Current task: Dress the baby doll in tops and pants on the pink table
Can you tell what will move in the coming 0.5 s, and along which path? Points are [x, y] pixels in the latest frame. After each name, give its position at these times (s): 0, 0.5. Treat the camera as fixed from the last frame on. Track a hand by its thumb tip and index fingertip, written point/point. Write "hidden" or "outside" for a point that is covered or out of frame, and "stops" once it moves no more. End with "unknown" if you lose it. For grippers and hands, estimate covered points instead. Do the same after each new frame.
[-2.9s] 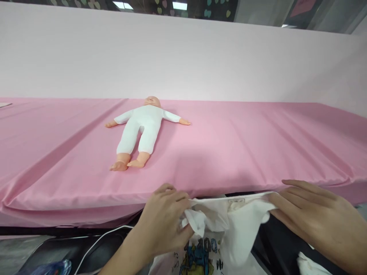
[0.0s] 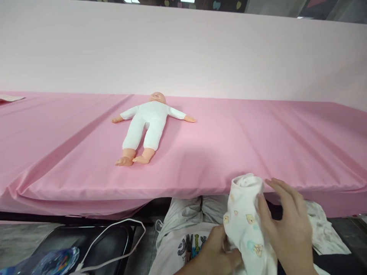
white baby pants with animal print: [249, 225] [239, 226]
left hand: [259, 261]/[252, 233] [240, 239]/[235, 225]
right hand: [262, 197]/[267, 184] [252, 208]/[255, 199]

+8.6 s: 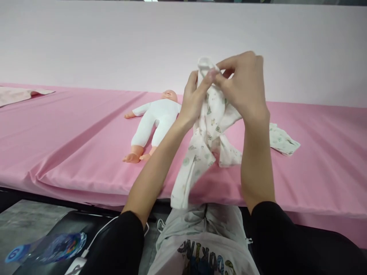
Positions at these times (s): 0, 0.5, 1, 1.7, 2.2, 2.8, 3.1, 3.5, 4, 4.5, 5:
white long-sleeved baby top with green print: [208, 131] [220, 111] [220, 105] [212, 107] [223, 116] [200, 129] [199, 126] [195, 127] [200, 117] [205, 100] [219, 106]
left hand: [209, 71]/[211, 84] [227, 57]/[215, 72] [188, 76]/[192, 77] [159, 78]/[170, 75] unknown
right hand: [218, 74]/[211, 84] [254, 79]/[245, 70] [258, 78]/[251, 72] [291, 71]/[282, 61] [296, 51]/[286, 39] [212, 96]/[222, 47] [204, 129]/[202, 123] [204, 132]/[203, 123] [211, 101]/[211, 97] [241, 63]/[232, 65] [231, 63]/[231, 58]

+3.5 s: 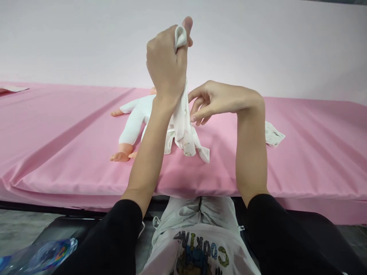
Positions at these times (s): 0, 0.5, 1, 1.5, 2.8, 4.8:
white long-sleeved baby top with green print: [183, 121] [188, 111] [192, 94] [205, 99] [206, 104] [201, 125]
left hand: [200, 20]/[192, 52] [180, 15]/[180, 46] [171, 42]/[168, 50] [216, 77]/[222, 53] [202, 76]/[208, 34] [205, 75]/[213, 60]
right hand: [191, 125]/[190, 116] [199, 94]/[199, 90] [225, 54]/[216, 55] [214, 53]/[215, 47] [213, 45]/[200, 48] [216, 61]/[228, 58]

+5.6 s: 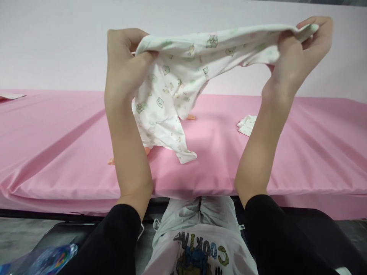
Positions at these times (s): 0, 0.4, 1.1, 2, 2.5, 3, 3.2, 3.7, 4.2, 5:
white long-sleeved baby top with green print: [178, 80] [181, 115] [193, 110] [197, 99] [186, 109] [207, 121] [207, 124] [204, 109] [204, 105] [200, 99]
left hand: [156, 61]/[160, 60] [184, 70]/[188, 72] [198, 59]/[191, 72] [164, 71]/[159, 86] [183, 56]/[190, 55] [198, 97]/[222, 62] [203, 81]/[222, 61] [192, 77]/[198, 70] [190, 78]/[195, 72] [176, 77]/[171, 75]
right hand: [286, 49]/[298, 37] [206, 82]/[198, 60] [219, 71]/[216, 72] [251, 51]/[236, 65] [218, 64]/[214, 74] [212, 85]/[212, 82] [216, 73]/[216, 74] [227, 76]/[215, 80] [238, 70]/[230, 69] [257, 70]/[250, 67]

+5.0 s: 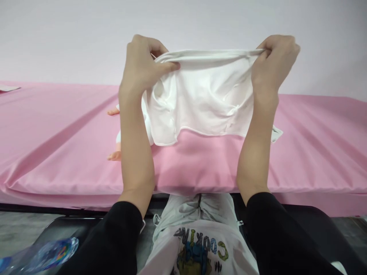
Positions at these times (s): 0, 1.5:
white long-sleeved baby top with green print: [204, 93] [205, 107]
left hand: [179, 69]/[174, 66] [194, 68]/[185, 77]
right hand: [264, 63]/[257, 59] [221, 75]/[223, 71]

